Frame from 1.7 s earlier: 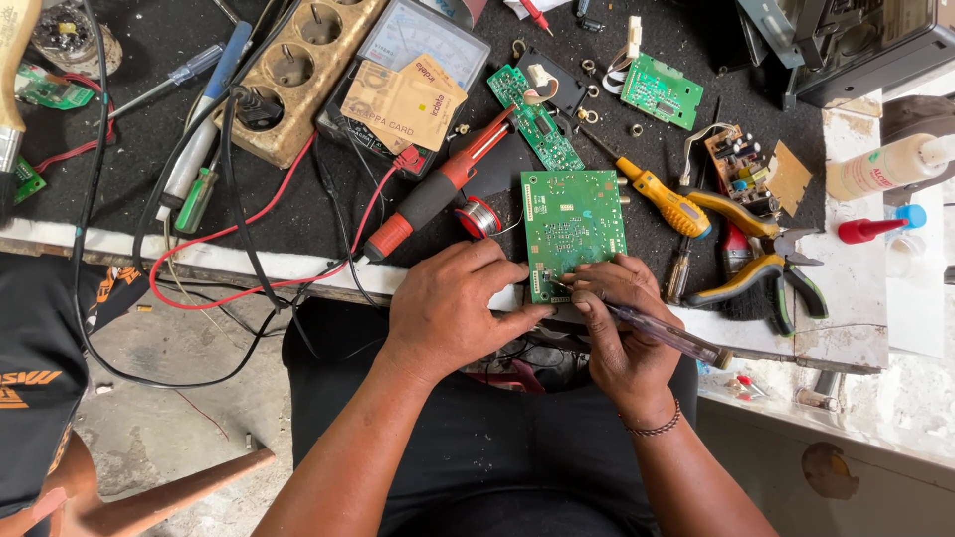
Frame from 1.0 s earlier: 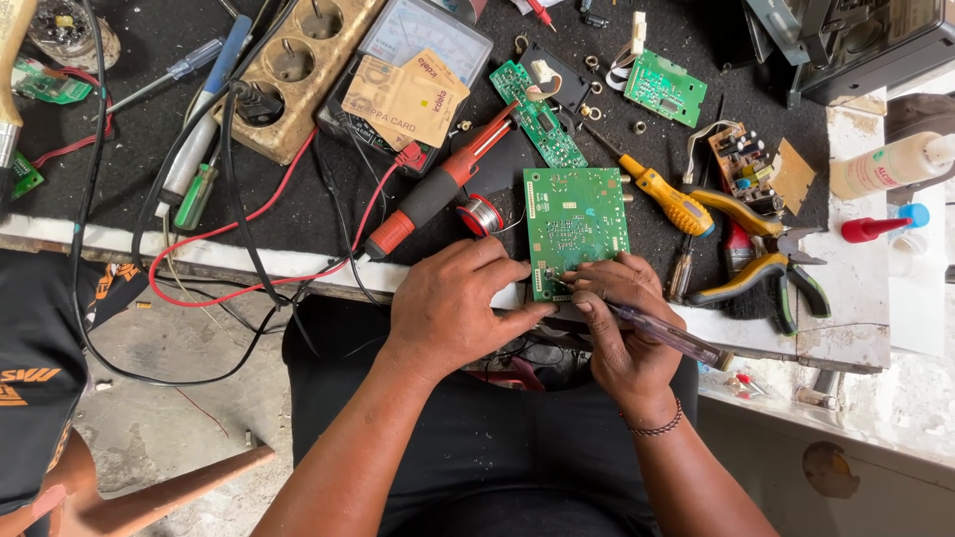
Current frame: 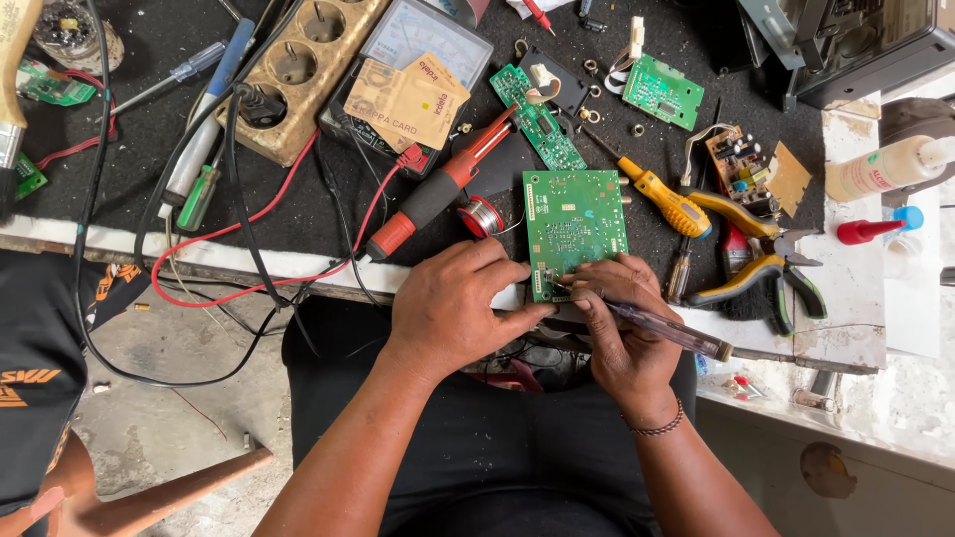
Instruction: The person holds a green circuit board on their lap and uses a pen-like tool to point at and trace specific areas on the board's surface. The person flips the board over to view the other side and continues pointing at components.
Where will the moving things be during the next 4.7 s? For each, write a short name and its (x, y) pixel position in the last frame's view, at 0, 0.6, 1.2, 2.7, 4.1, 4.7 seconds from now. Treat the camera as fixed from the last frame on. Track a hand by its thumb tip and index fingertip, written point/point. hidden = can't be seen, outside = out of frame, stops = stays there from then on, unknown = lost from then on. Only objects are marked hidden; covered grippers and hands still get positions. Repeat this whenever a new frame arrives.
clear purple-handled tester screwdriver: (646, 321) (640, 323) (639, 323) (640, 323) (647, 323) (631, 343)
right hand: (582, 288)/(577, 288) (578, 289)/(574, 287) (575, 291)/(572, 291) (578, 291)/(576, 291) (586, 291)/(579, 294) (569, 303)/(568, 297)

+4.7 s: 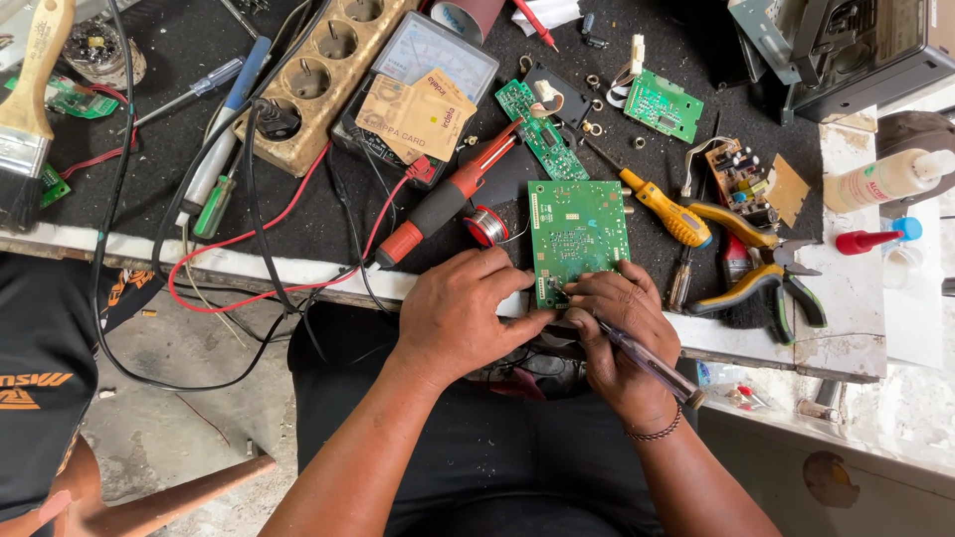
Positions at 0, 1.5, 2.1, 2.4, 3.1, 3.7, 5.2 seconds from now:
clear purple-handled tester screwdriver: (633, 351) (630, 352) (630, 352) (632, 353) (630, 350) (627, 349) (653, 327)
left hand: (550, 314)/(532, 280) (551, 313)/(532, 279) (552, 312)/(531, 280) (551, 314)/(532, 280) (550, 313)/(531, 279) (551, 313)/(532, 279) (546, 310)/(538, 261)
right hand: (572, 311)/(571, 305) (569, 312)/(570, 306) (572, 313)/(571, 307) (572, 313)/(572, 307) (571, 316)/(569, 306) (564, 315)/(565, 306) (608, 294)/(631, 269)

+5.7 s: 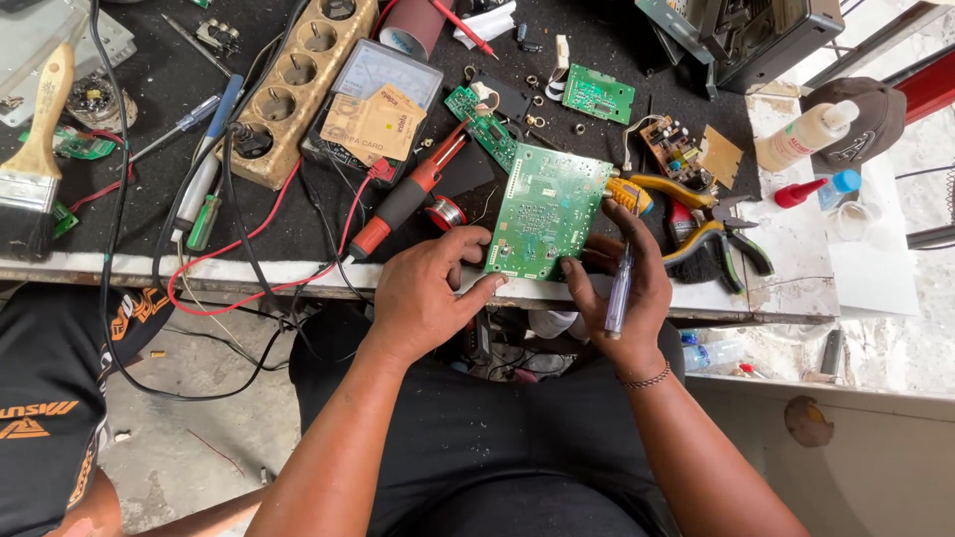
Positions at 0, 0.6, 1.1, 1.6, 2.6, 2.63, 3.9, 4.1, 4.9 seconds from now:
right hand: (569, 259)/(625, 210) (565, 263)/(602, 216) (564, 265)/(600, 221) stops

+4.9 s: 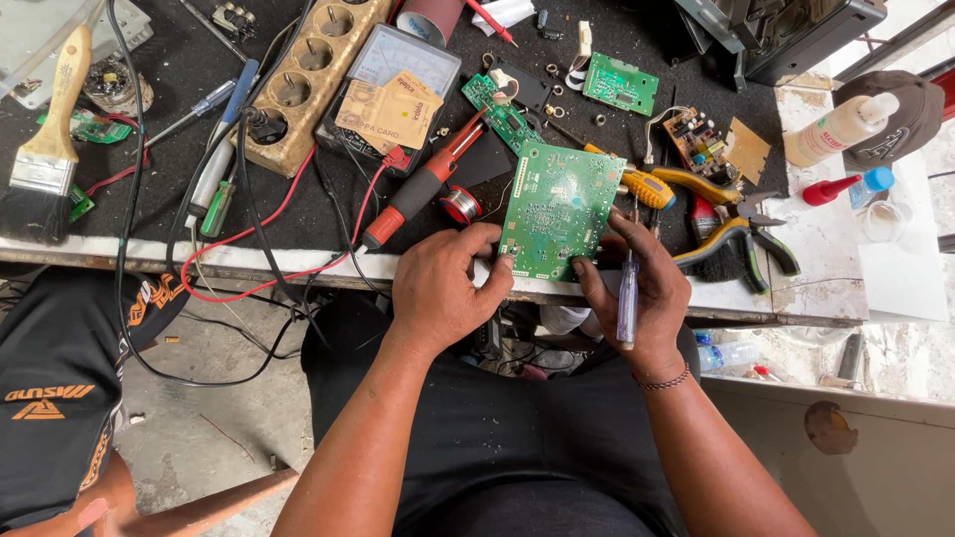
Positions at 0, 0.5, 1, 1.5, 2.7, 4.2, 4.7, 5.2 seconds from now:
clear purple-handled tester screwdriver: (628, 283) (628, 283) (639, 285) (631, 288) (609, 282) (622, 282) (653, 279) (682, 253)
right hand: (582, 261)/(620, 217) (581, 263)/(617, 220) (587, 263)/(628, 219) (577, 266)/(615, 219) (578, 267)/(591, 247) (594, 261)/(599, 251) (627, 243)/(618, 224) (604, 244)/(645, 217)

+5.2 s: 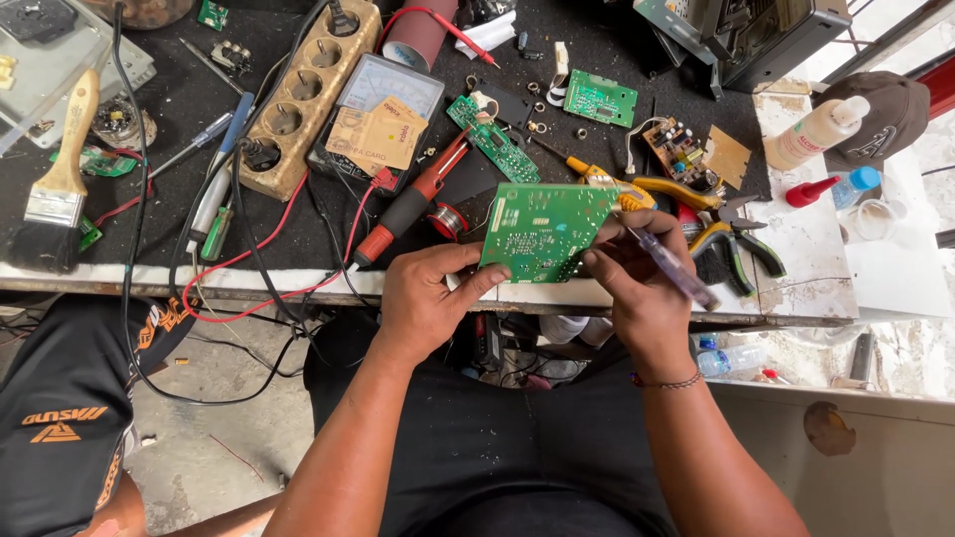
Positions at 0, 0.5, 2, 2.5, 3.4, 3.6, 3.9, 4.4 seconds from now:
large green circuit board: (545, 231) (519, 301) (521, 297) (521, 295) (521, 295) (521, 296) (521, 296) (528, 292)
clear purple-handled tester screwdriver: (662, 260) (614, 351) (608, 342) (610, 342) (613, 340) (611, 340) (611, 341) (618, 332)
left hand: (506, 269)/(500, 256) (503, 277)/(500, 224) (480, 268)/(492, 214) (479, 265)/(496, 213) (480, 268)/(495, 216) (482, 268)/(494, 217) (482, 268)/(494, 215) (483, 265)/(511, 230)
right hand: (587, 254)/(626, 226) (556, 330)/(566, 326) (572, 305)/(575, 307) (575, 303)/(576, 306) (574, 303)/(578, 306) (573, 301)/(577, 305) (574, 301)/(578, 304) (577, 295)/(586, 293)

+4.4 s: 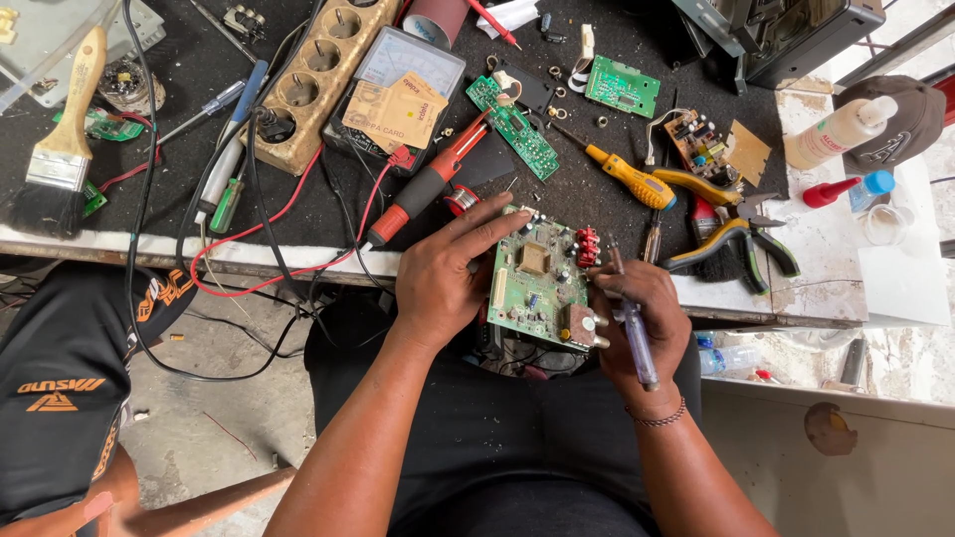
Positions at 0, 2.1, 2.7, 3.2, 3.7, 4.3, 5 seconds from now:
large green circuit board: (545, 279) (551, 285) (551, 204) (538, 191) (537, 194) stops
clear purple-handled tester screwdriver: (633, 324) hidden (629, 225) (604, 212) (601, 218) stops
left hand: (500, 249)/(532, 214) (496, 258)/(522, 222) (514, 245)/(511, 225) (524, 251)/(501, 222) (522, 265)/(492, 209) (513, 267)/(495, 216) (510, 267)/(503, 234)

